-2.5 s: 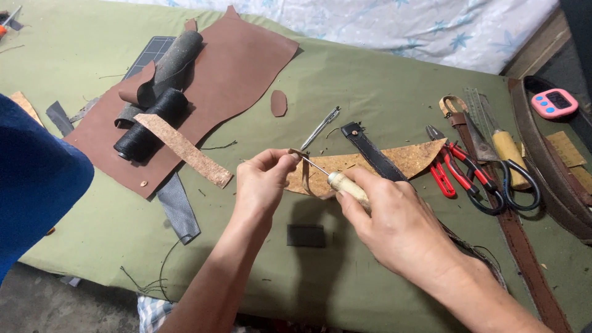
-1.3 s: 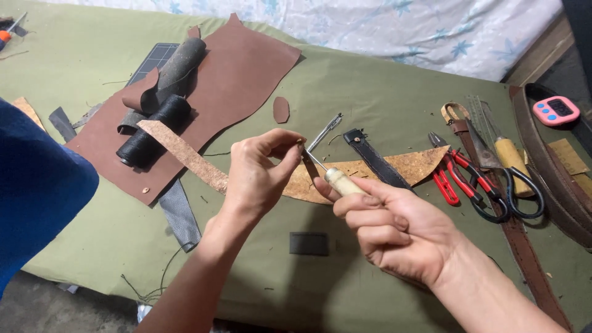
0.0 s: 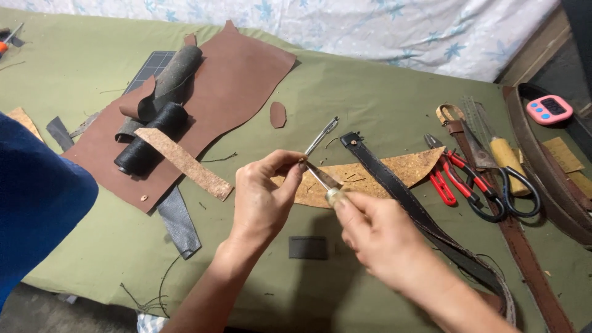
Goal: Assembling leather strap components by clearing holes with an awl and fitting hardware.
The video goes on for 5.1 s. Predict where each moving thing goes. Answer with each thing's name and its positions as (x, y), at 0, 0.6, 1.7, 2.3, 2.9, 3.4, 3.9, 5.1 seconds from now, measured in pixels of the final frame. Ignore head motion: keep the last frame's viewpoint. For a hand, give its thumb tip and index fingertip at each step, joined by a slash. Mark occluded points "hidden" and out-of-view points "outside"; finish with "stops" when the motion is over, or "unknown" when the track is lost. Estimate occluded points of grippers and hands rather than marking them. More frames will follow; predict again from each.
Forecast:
awl with pale wooden handle: (335, 195) (354, 203) (385, 198) (371, 196) (362, 192) (359, 195) (358, 204) (348, 201)
narrow tan leather strap with metal fitting: (320, 177) (315, 158) (348, 176) (344, 186) (335, 187) (331, 179) (342, 175) (319, 180)
left hand: (303, 163)/(309, 161) (311, 163)/(318, 164) (346, 154)/(355, 151) (343, 159)/(353, 156) (333, 161)/(345, 154) (326, 164)/(339, 157) (327, 164)/(327, 152) (312, 152)/(312, 156)
right hand: (338, 199)/(329, 217) (355, 196)/(330, 205) (390, 188)/(369, 195) (376, 193)/(375, 202) (368, 194)/(378, 202) (365, 196)/(372, 204) (361, 189)/(355, 203) (352, 191)/(348, 203)

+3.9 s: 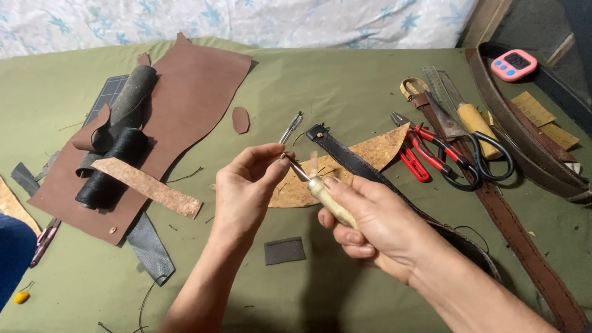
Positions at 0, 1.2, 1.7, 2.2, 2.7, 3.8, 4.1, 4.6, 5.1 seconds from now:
awl with pale wooden handle: (326, 196) (315, 195) (307, 191) (305, 185) (315, 203) (338, 184) (345, 185) (343, 177) (347, 176)
narrow tan leather strap with metal fitting: (305, 170) (283, 179) (278, 177) (269, 174) (257, 182) (274, 199) (275, 200) (277, 200) (279, 196)
left hand: (287, 161)/(286, 149) (270, 152)/(272, 156) (261, 149)/(267, 155) (260, 146)/(263, 149) (243, 157)/(260, 160) (275, 164)/(274, 168) (273, 161)/(285, 162) (277, 164)/(286, 164) (277, 156)/(288, 155)
right hand: (326, 181)/(323, 196) (317, 185)/(315, 197) (312, 182)/(310, 195) (312, 191)/(324, 194) (321, 198)/(305, 218) (352, 189)/(342, 194) (356, 164)/(348, 209) (359, 173)/(348, 186) (364, 156)/(357, 194)

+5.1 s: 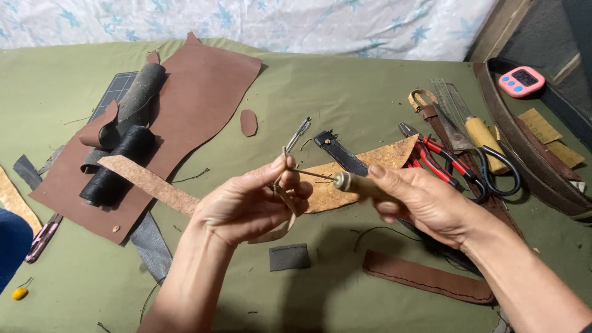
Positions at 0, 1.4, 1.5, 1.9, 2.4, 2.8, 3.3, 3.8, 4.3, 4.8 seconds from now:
awl with pale wooden handle: (355, 184) (351, 198) (345, 198) (324, 187) (335, 135) (346, 137) (351, 138) (349, 140) (335, 217) (333, 221)
narrow tan leather strap with metal fitting: (288, 202) (282, 180) (284, 179) (285, 188) (306, 200) (305, 197) (303, 202) (291, 207) (277, 203) (269, 207)
left hand: (287, 162)/(298, 162) (263, 152)/(260, 145) (266, 156)/(263, 148) (276, 162)/(270, 153) (298, 184)/(297, 161) (306, 179)/(307, 161) (293, 172)/(312, 170) (302, 178)/(304, 174) (285, 174)/(289, 172) (284, 175)/(288, 172)
right hand: (373, 166)/(364, 203) (358, 185)/(342, 200) (346, 188)/(335, 211) (315, 189)/(320, 195) (311, 148)/(334, 163) (321, 145)/(346, 164) (321, 145)/(328, 159) (327, 141)/(328, 156) (317, 195)/(319, 210) (314, 199)/(315, 208)

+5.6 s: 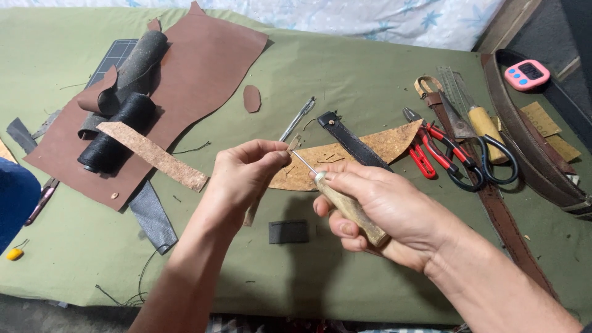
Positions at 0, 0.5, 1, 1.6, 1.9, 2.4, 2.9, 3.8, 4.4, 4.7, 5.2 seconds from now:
awl with pale wooden handle: (339, 198) (335, 205) (345, 205) (353, 183) (346, 193) (332, 186) (348, 217) (354, 203) (362, 193) (367, 182) (362, 178)
narrow tan leather strap with metal fitting: (259, 194) (297, 154) (299, 153) (294, 175) (295, 178) (296, 184) (295, 187) (300, 186) (319, 161) (323, 151) (305, 187)
left hand: (288, 155)/(290, 153) (288, 162)/(294, 165) (292, 155)/(303, 154) (294, 145)/(309, 148) (290, 154)/(305, 153) (293, 160)/(311, 155) (294, 166)/(310, 160) (301, 162)/(313, 160) (307, 153)/(317, 151) (313, 152)/(321, 149) (316, 158)/(321, 161)
right hand: (322, 177)/(320, 182) (324, 190)/(321, 192) (324, 176)/(315, 181) (341, 164)/(349, 190) (319, 189)/(310, 171) (323, 184)/(312, 170) (329, 184)/(321, 200) (339, 181)/(323, 176) (348, 177)/(323, 165) (364, 176)/(365, 179) (369, 179)/(331, 175)

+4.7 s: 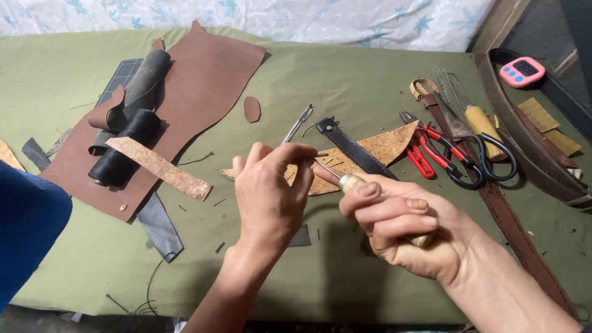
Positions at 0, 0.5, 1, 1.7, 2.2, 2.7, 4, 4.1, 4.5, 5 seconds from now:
awl with pale wooden handle: (354, 185) (349, 180) (356, 222) (364, 145) (340, 205) (438, 175) (440, 180) stops
narrow tan leather strap with metal fitting: (318, 157) (302, 193) (322, 204) (309, 199) (285, 200) (299, 162) (291, 126) (292, 125) (303, 134) (292, 134)
left hand: (308, 158)/(316, 155) (311, 164)/(317, 167) (315, 164)/(322, 172) (308, 163)/(319, 176) (281, 156)/(287, 168) (258, 143)/(262, 144) (236, 153)/(252, 140) (238, 158)/(249, 141) (272, 160)/(282, 150) (287, 168)/(297, 168)
right hand: (357, 180)/(358, 182) (362, 182)/(326, 180) (341, 188)/(325, 182) (343, 168)/(326, 152) (314, 199)/(309, 189) (454, 179)/(424, 155) (334, 127)/(327, 127) (335, 126)/(327, 126) (344, 135)/(337, 139) (322, 121)/(324, 96)

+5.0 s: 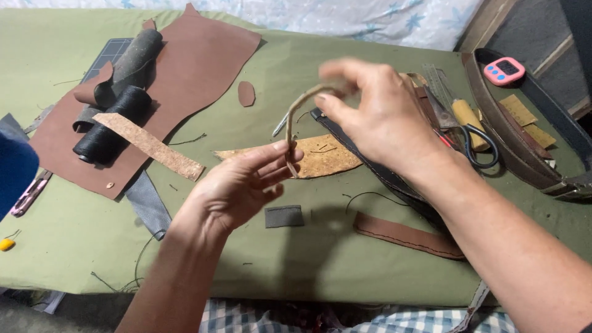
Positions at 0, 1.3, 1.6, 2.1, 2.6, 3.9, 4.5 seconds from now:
narrow tan leather strap with metal fitting: (291, 111) (267, 90) (269, 107) (262, 118) (284, 112) (298, 114) (299, 109)
left hand: (286, 145)/(294, 146) (275, 124)/(278, 126) (274, 124)/(273, 125) (278, 133)/(277, 124) (293, 146)/(296, 138) (292, 154)/(288, 139) (290, 138)/(293, 131)
right hand: (322, 97)/(325, 74) (300, 137)/(296, 133) (298, 133)/(294, 136) (303, 145)/(298, 138) (310, 146)/(302, 144) (317, 113)/(310, 122) (321, 105)/(324, 85)

